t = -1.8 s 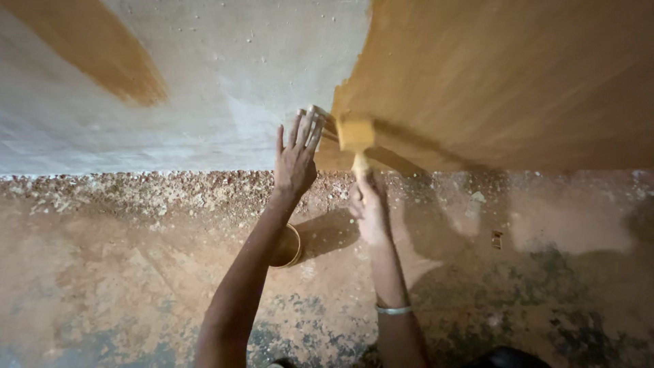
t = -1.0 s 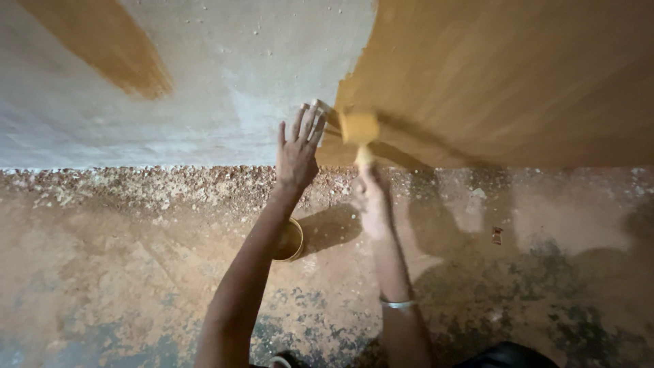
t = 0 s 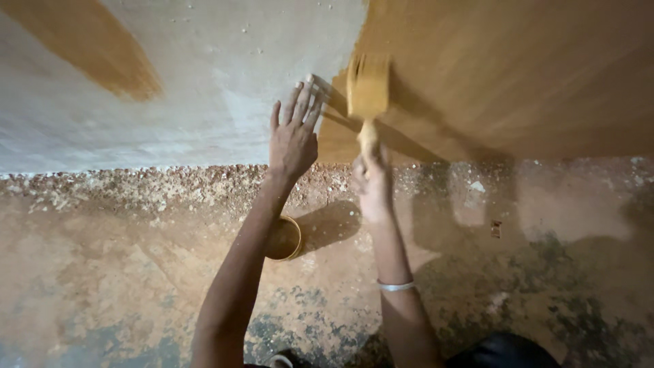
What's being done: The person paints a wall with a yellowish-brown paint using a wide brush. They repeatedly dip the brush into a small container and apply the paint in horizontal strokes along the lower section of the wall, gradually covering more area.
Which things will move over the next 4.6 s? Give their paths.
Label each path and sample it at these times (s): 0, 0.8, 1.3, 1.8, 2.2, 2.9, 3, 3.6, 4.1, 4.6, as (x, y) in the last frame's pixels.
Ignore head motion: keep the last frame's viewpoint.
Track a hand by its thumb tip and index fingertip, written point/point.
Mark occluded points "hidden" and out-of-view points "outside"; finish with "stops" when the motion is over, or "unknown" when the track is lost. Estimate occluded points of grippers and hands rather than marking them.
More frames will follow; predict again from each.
wide paint brush: (368, 110) (379, 110) (392, 101) (348, 173) (386, 114) (392, 126) (371, 155) (398, 127) (367, 122) (341, 172)
left hand: (305, 134)/(319, 92) (305, 137)/(318, 93) (304, 139)/(320, 97) (297, 150)/(317, 111) (303, 150)/(323, 114) (320, 165)/(344, 135) (319, 165)/(344, 133) (319, 167)/(343, 136) (291, 158)/(313, 121) (293, 161)/(311, 121)
right hand: (371, 152)/(362, 140) (381, 149)/(370, 144) (395, 159)/(387, 141) (348, 185)/(346, 183) (381, 163)/(372, 154) (388, 166)/(383, 158) (371, 177)/(366, 173) (396, 170)/(392, 162) (373, 162)/(365, 152) (344, 183)/(339, 186)

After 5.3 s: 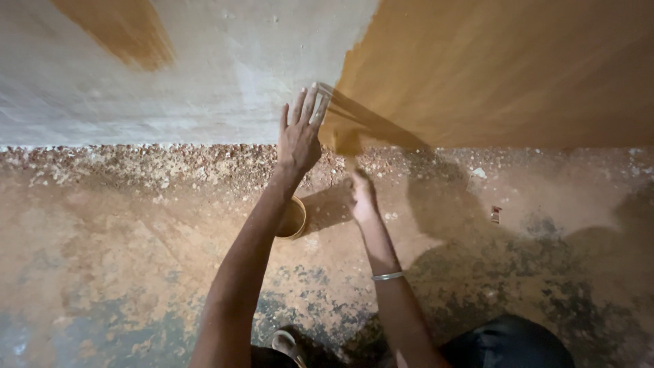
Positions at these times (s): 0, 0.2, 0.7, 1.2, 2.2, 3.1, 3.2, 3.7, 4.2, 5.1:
wide paint brush: (348, 153) (389, 83) (347, 159) (308, 176) (306, 225) (313, 221) (313, 219) (315, 222) (322, 224) (318, 205)
left hand: (302, 137)/(325, 95) (299, 137)/(323, 95) (282, 156)/(289, 144) (271, 197)/(267, 199) (294, 203)/(291, 203) (290, 198)/(289, 188) (288, 196)/(288, 186) (285, 196)/(284, 187) (286, 197)/(284, 189) (279, 200)/(277, 187)
right hand: (353, 164)/(346, 172) (390, 134)/(376, 127) (352, 176)/(350, 168) (335, 177)/(324, 170) (318, 223)/(301, 222) (349, 229)/(322, 219) (348, 225)/(323, 217) (349, 218)/(324, 217) (348, 221)/(331, 219) (337, 198)/(341, 205)

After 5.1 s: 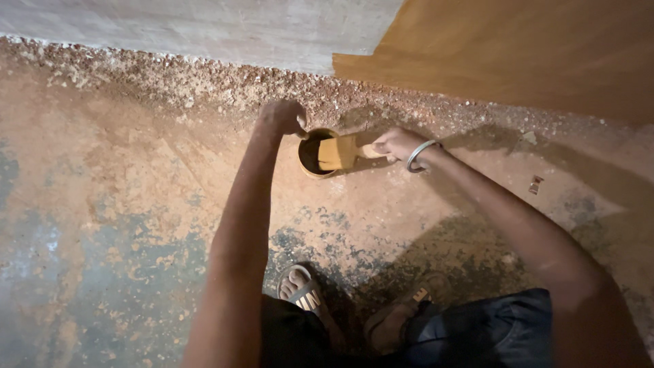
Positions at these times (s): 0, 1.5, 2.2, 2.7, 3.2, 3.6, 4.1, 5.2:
wide paint brush: (349, 151) (363, 154) (362, 157) (349, 149) (416, 78) outside outside outside
small round paint container: (321, 153) (318, 153) (319, 152) (326, 150) (474, 256) stops
left hand: (306, 140)/(305, 124) (306, 141)/(298, 125) (308, 141)/(299, 124) (305, 138)/(296, 121) (329, 72)/(329, 58) outside outside outside
right hand: (372, 147)/(373, 154) (400, 159)/(397, 151) (402, 157)/(395, 149) (397, 151)/(395, 145) (453, 111)/(456, 107) outside outside (479, 29)/(463, 35)

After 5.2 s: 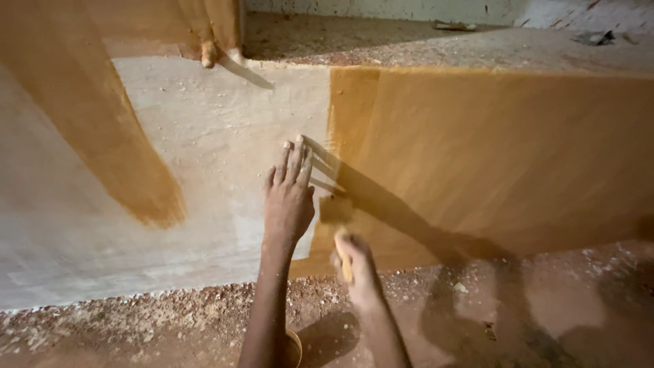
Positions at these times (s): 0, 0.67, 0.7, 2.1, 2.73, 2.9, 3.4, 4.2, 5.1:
wide paint brush: (338, 223) (348, 184) (346, 194) (354, 163) (341, 196) (353, 165) (331, 231) (340, 226) (348, 191)
left hand: (306, 189)/(307, 150) (308, 195)/(310, 156) (307, 195)/(310, 156) (290, 200)/(306, 161) (291, 200)/(307, 163) (293, 200)/(308, 162) (289, 199)/(306, 160) (299, 201)/(309, 164) (299, 205)/(307, 163)
right hand: (341, 238)/(335, 243) (351, 213)/(344, 218) (348, 220)/(341, 227) (358, 200)/(352, 201) (348, 229)/(343, 228) (356, 204)/(351, 204) (334, 248)/(331, 257) (345, 249)/(339, 258) (360, 222)/(352, 217)

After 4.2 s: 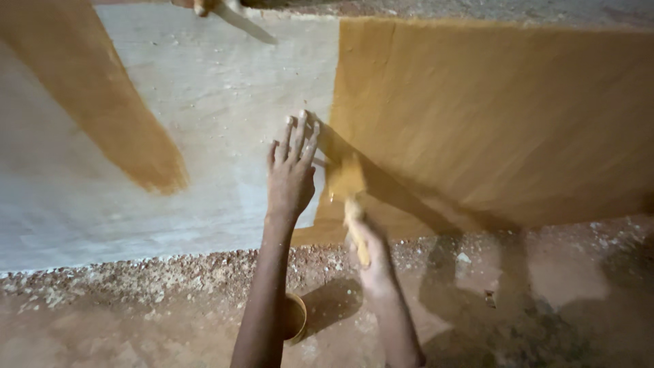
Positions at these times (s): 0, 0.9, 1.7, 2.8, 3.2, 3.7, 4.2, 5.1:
wide paint brush: (349, 194) (359, 157) (352, 195) (351, 159) (342, 211) (343, 218) (367, 139) (362, 137)
left hand: (307, 168)/(317, 127) (307, 172)/(315, 126) (306, 174)/(314, 126) (296, 186)/(315, 148) (296, 187)/(314, 149) (295, 187)/(315, 150) (293, 191)/(313, 156) (291, 198)/(310, 161)
right hand: (354, 218)/(348, 227) (371, 190)/(362, 184) (356, 210)/(352, 218) (356, 198)/(346, 202) (342, 231)/(339, 240) (346, 237)/(341, 244) (370, 182)/(359, 176) (367, 173)/(357, 174)

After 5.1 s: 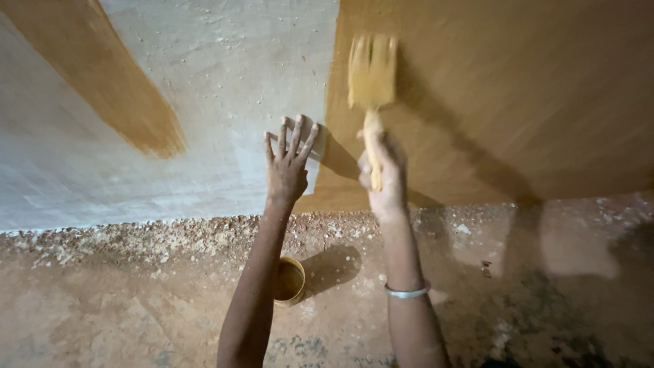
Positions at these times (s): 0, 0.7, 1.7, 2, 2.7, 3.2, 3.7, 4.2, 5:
wide paint brush: (372, 100) (405, 54) (376, 147) (366, 174) (368, 185) (407, 47) (448, 97) (533, 6) (376, 156)
left hand: (296, 166)/(316, 128) (309, 105)/(315, 67) (326, 122)/(325, 73) (327, 124)/(326, 76) (330, 126)/(330, 79) (330, 128)/(329, 81) (329, 132)/(329, 86) (330, 138)/(330, 96) (328, 135)/(328, 93)
right hand: (376, 139)/(365, 141) (414, 107)/(395, 105) (379, 176)/(368, 178) (368, 184)/(362, 188) (373, 190)/(366, 193) (413, 90)/(397, 96) (451, 161)/(465, 133) (552, 31)/outside (385, 191)/(378, 178)

